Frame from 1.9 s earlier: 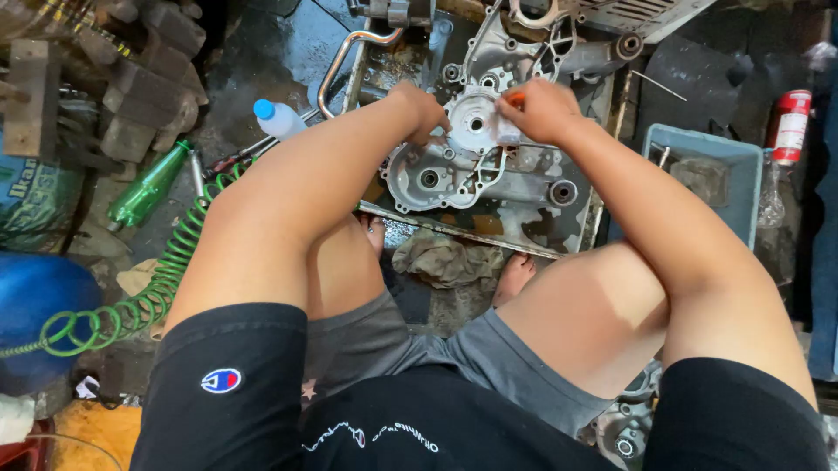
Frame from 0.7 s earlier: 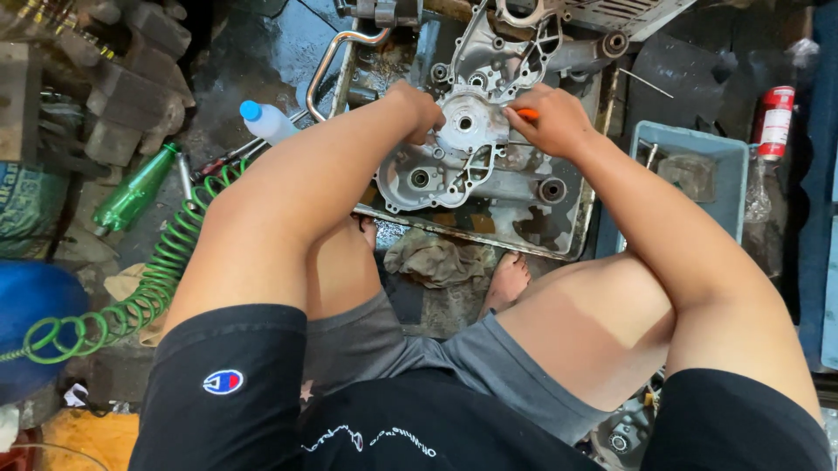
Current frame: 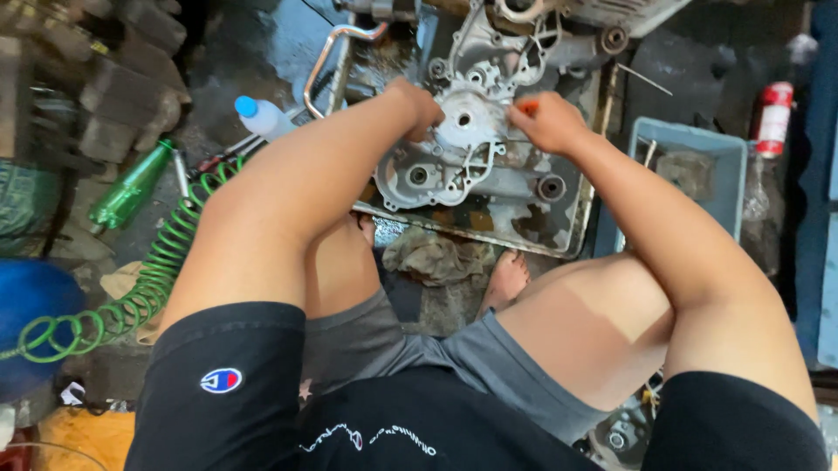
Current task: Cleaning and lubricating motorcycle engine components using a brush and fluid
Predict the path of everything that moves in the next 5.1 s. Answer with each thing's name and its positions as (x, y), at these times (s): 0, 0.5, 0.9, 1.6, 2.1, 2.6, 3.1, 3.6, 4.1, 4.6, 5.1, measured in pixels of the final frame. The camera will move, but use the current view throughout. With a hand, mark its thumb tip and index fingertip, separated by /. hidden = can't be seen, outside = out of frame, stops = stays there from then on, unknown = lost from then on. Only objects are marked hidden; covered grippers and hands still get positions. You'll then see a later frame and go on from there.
orange-handled brush: (522, 109) (520, 98) (519, 88) (515, 100) (500, 90) (506, 65) (513, 81) (571, 91) (587, 74) (585, 76) (597, 82)
metal air blow gun: hidden hidden hidden (252, 218) (231, 223) (156, 177) (451, 115) (497, 113) (514, 89) (495, 73) (494, 73)
green coiled air hose: (157, 275) (157, 275) (157, 275) (157, 275) (120, 232) (26, 318) (552, 350) (626, 310) (607, 255) (553, 215) (551, 196)
left hand: (412, 136)/(426, 128) (425, 142)/(429, 125) (380, 87)/(390, 70) (233, 204)/(202, 215) (234, 216)/(238, 237) (168, 189)/(188, 192) (459, 130)/(437, 143) (500, 154)/(504, 134) (532, 107)/(514, 122) (515, 90)/(492, 100) (510, 84)/(491, 96)
right hand: (511, 112)/(522, 128) (509, 104)/(509, 121) (508, 92)/(523, 103) (504, 97)/(506, 103) (488, 90)/(495, 94) (490, 73)/(494, 89) (479, 93)/(483, 108) (552, 86)/(569, 106) (566, 67)/(571, 103) (566, 72)/(555, 83) (578, 88)/(569, 105)

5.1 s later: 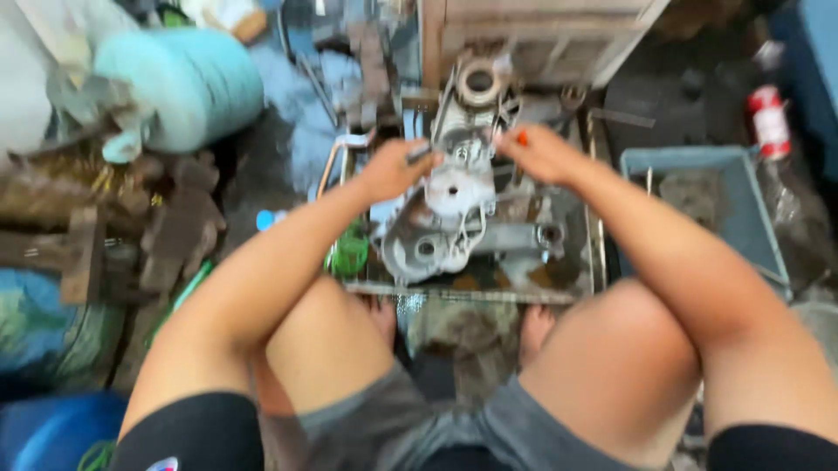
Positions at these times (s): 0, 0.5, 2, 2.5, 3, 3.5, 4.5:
orange-handled brush: (520, 137) (537, 121) (512, 154) (514, 157) (511, 164) stops
metal air blow gun: (422, 153) (428, 148) (421, 175) (418, 181) (425, 235) (437, 232) (440, 229)
green coiled air hose: (346, 254) (347, 256) (138, 448) (141, 443) (113, 458) (139, 448) (151, 437)
left hand: (437, 158)/(425, 171) (446, 158)/(434, 168) (428, 184)/(413, 190) (423, 194)/(406, 196) (418, 257)/(406, 243) (431, 262)/(419, 249) (432, 262)/(419, 251)
right hand: (503, 146)/(505, 160) (515, 121)/(528, 158) (501, 170)/(506, 168) (503, 172)/(508, 172) (502, 180)/(507, 179) stops

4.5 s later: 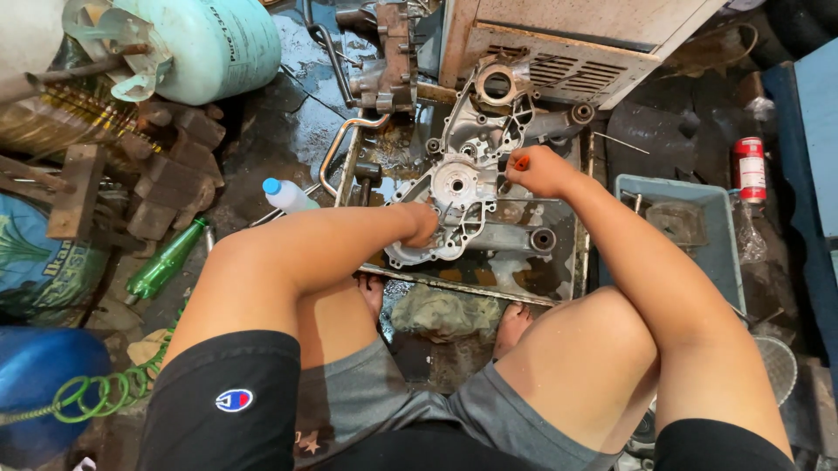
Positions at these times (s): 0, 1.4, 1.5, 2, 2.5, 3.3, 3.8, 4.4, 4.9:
orange-handled brush: (519, 164) (517, 166) (516, 166) (516, 167) (514, 168) (515, 168) (368, 338) (503, 153) (510, 158)
green coiled air hose: (136, 379) (155, 368) (155, 369) (159, 367) (166, 360) (169, 359) (140, 384) (149, 374) (139, 385)
left hand: (428, 246)/(416, 234) (426, 231)/(416, 219) (426, 230)/(415, 219) (422, 224)/(411, 213) (429, 219)/(423, 208) (431, 224)/(427, 211) (425, 219)/(418, 210) (432, 221)/(421, 212) (432, 231)/(421, 224)
right hand: (508, 176)/(513, 178) (507, 179)/(510, 181) (507, 179)/(510, 181) (505, 180)/(510, 182) (506, 182)/(509, 183) (506, 181)/(511, 183) (435, 257)/(435, 237) (505, 169)/(514, 166) (514, 171)/(524, 171)

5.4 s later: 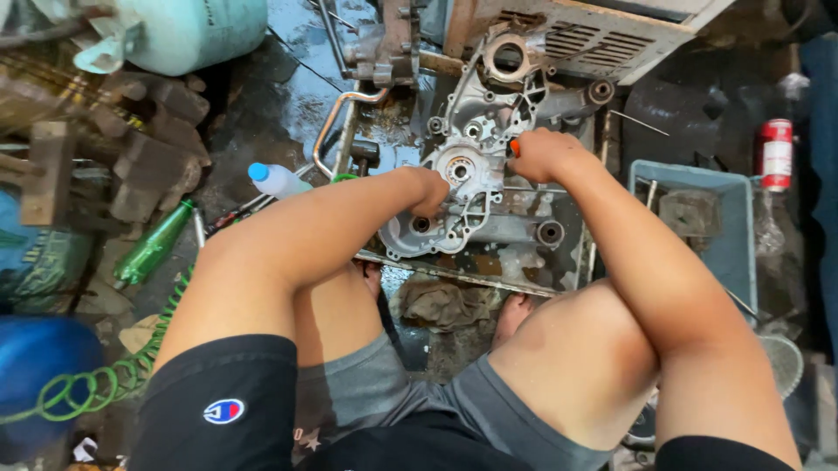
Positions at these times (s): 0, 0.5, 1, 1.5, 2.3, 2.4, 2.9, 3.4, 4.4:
green coiled air hose: (141, 362) (148, 356) (157, 348) (161, 345) (164, 343) (165, 343) (152, 353) (153, 352) (161, 346)

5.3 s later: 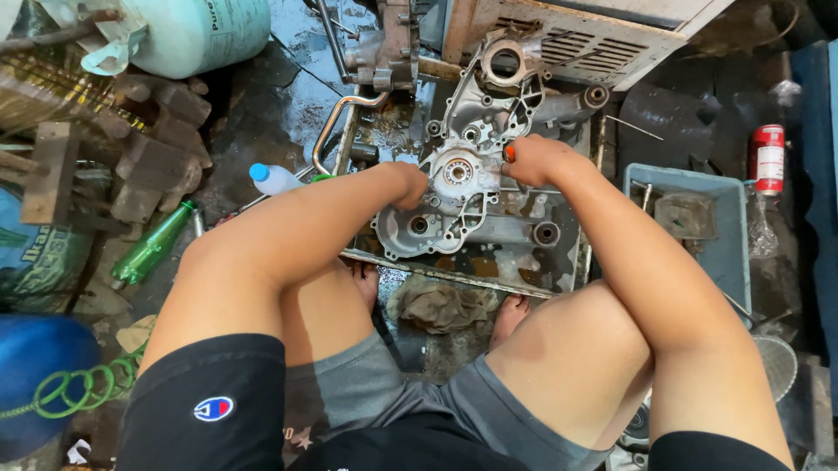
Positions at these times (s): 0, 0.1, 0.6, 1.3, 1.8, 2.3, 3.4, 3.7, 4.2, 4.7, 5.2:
green coiled air hose: (123, 373) (123, 373) (146, 356) (155, 350) (145, 355) (139, 358) (139, 360) (142, 358) (153, 350) (159, 347) (160, 347)
left hand: (417, 204)/(405, 196) (416, 205)/(404, 197) (425, 199)/(415, 187) (432, 197)/(422, 181) (426, 199)/(415, 187) (420, 203)/(408, 192) (418, 215)/(410, 206) (422, 214)/(415, 209) (430, 220)/(422, 212) (430, 221)/(426, 208) (429, 213)/(426, 204)

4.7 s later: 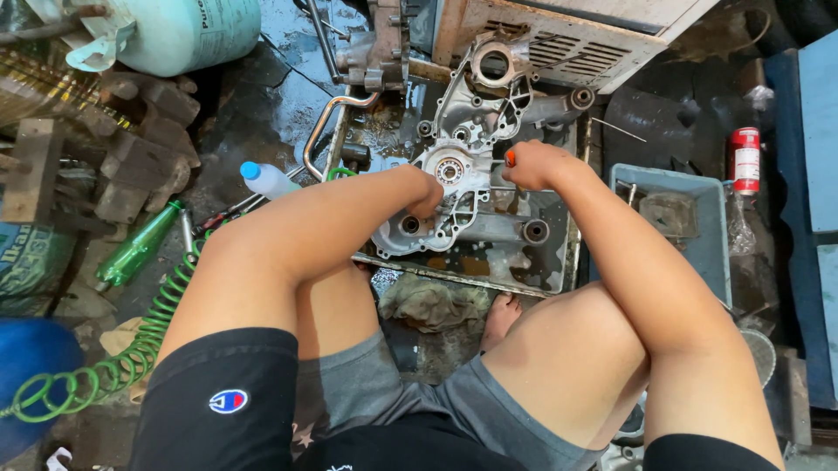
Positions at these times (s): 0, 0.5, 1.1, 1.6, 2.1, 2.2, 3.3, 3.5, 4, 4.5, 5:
orange-handled brush: (509, 158) (509, 159) (509, 159) (493, 150) (464, 158) (463, 155) (449, 156) (450, 155) (450, 155) (460, 143) (474, 125)
metal air blow gun: hidden hidden hidden hidden (422, 191) (420, 191) (408, 198) (408, 198) (410, 195) (412, 186) (387, 114)
green coiled air hose: (149, 348) (150, 348) (150, 344) (149, 347) (128, 361) (126, 362) (99, 376) (99, 376) (108, 369) (91, 381) (65, 385)
left hand: (424, 220)/(420, 207) (423, 212)/(419, 203) (428, 211)/(425, 201) (427, 209)/(420, 196) (411, 204)/(400, 191) (408, 203)/(397, 193) (395, 206)/(382, 202) (397, 205)/(382, 202) (392, 204)/(382, 198) (403, 192)/(390, 185) (403, 124)/(389, 135)
right hand: (502, 172)/(518, 181) (501, 173)/(519, 182) (505, 172)/(518, 183) (479, 159)/(479, 162) (453, 163)/(456, 169) (453, 165)/(455, 175) (439, 168)/(439, 179) (439, 167)/(440, 178) (437, 166)/(437, 174) (460, 138)/(455, 140) (494, 139)/(489, 121)

